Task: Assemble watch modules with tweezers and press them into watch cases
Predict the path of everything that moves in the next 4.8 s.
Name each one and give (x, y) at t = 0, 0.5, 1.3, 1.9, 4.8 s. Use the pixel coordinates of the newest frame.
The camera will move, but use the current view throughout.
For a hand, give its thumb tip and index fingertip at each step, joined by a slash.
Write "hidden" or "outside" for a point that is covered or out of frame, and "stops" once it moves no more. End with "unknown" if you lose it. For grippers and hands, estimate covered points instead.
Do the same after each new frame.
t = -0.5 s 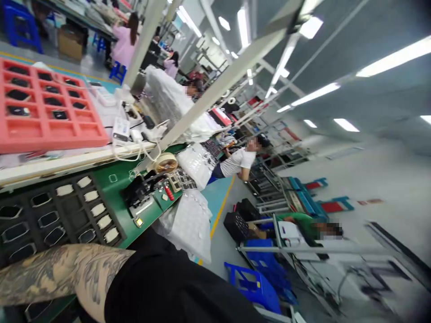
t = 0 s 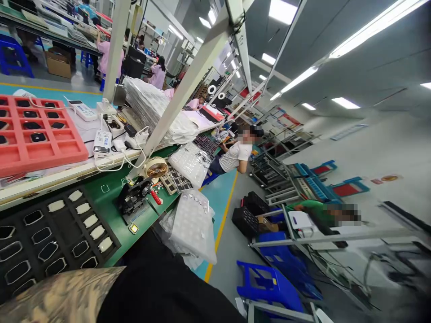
handful of small silver parts: hidden (35, 281) (46, 269) outside hidden

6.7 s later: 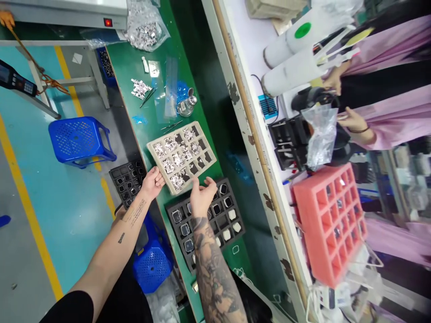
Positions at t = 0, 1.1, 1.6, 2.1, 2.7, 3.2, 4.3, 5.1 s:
beige compartment tray of small parts: (182, 157) (180, 156) (182, 155) (186, 156) (188, 162) (191, 157) (192, 153) (192, 153)
clear tray with black squares: hidden hidden (144, 165) (147, 164) (143, 167) (116, 187) (120, 203) (219, 296)
clear tray with black squares: hidden hidden (143, 164) (145, 164) (142, 167) (116, 187) (128, 200) (186, 221)
left hand: (159, 167)/(162, 169) (155, 169)/(158, 172) (137, 167)/(139, 169) (135, 171)/(137, 173) (122, 173)/(124, 176) (78, 191)/(75, 201) (83, 207)/(83, 215) (203, 313)/(190, 316)

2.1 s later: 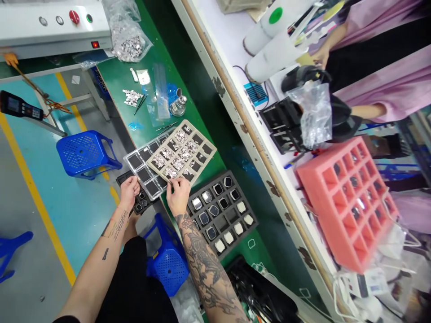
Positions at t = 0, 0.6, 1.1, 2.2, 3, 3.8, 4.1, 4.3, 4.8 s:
clear tray with black squares: (146, 168) (143, 170) (121, 193) (122, 205) (208, 273) (196, 240) (194, 234) (222, 314) outside
clear tray with black squares: (146, 168) (144, 171) (122, 194) (133, 204) (185, 213) (229, 235) (220, 220) stops
left hand: (136, 176)/(138, 177) (123, 179)/(126, 182) (85, 201)/(83, 211) (88, 212)/(90, 221) (193, 288)/(185, 295) unknown
right hand: (170, 184)/(170, 180) (199, 171)/(198, 173) (191, 174)/(195, 171) (176, 159)/(173, 155) (206, 303)/(193, 295) (225, 284)/(218, 282) (205, 294)/(198, 278) outside outside

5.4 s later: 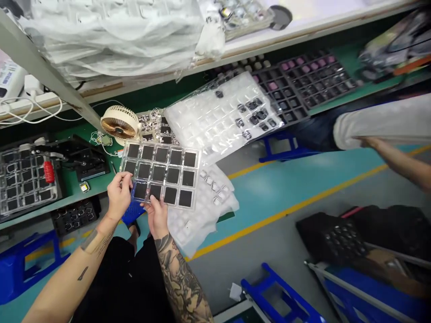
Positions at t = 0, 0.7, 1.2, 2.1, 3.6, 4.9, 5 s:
clear tray with black squares: (160, 174) (135, 196) (122, 210) (136, 207) (140, 190) (140, 175) (139, 176)
handful of small silver parts: hidden (100, 205) (88, 220) (106, 221) (115, 208) (125, 197) (124, 199)
left hand: (131, 175)/(134, 177) (85, 199)/(95, 192) (69, 215)/(72, 198) (114, 201)/(114, 202) (116, 189)/(117, 192) (121, 181)/(119, 184) (121, 181)/(119, 184)
right hand: (151, 195)/(150, 193) (120, 218)/(127, 217) (110, 235)/(117, 232) unknown

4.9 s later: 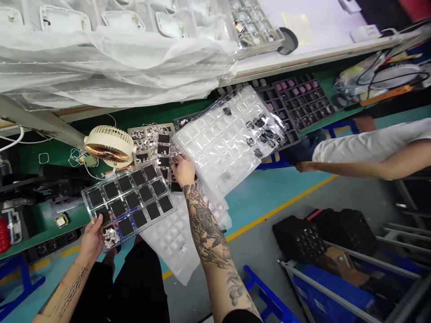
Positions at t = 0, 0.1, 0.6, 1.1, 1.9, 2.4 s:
pinch of small pinkish metal parts: (174, 161) (175, 163) (177, 169) (143, 212) (138, 218) (136, 223)
right hand: (175, 164)/(174, 160) (176, 164)/(174, 160) (173, 168)/(173, 166) (144, 215)/(137, 212) (162, 196)/(156, 190) (178, 175)/(174, 172)

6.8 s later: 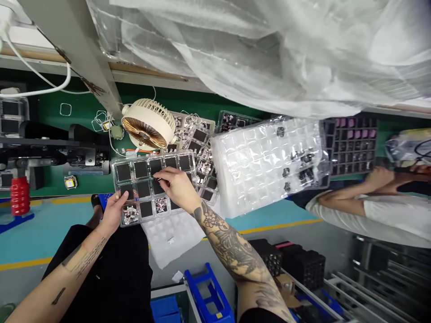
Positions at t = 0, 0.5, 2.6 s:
handful of small silver parts: (131, 214) (131, 215) (139, 214)
few tiny metal components: (156, 178) (161, 172) (163, 171)
left hand: (131, 192)/(131, 193) (134, 193)/(133, 195) (142, 194)/(133, 196)
right hand: (161, 179)/(150, 177) (182, 160)/(177, 159) (215, 139)/(215, 138)

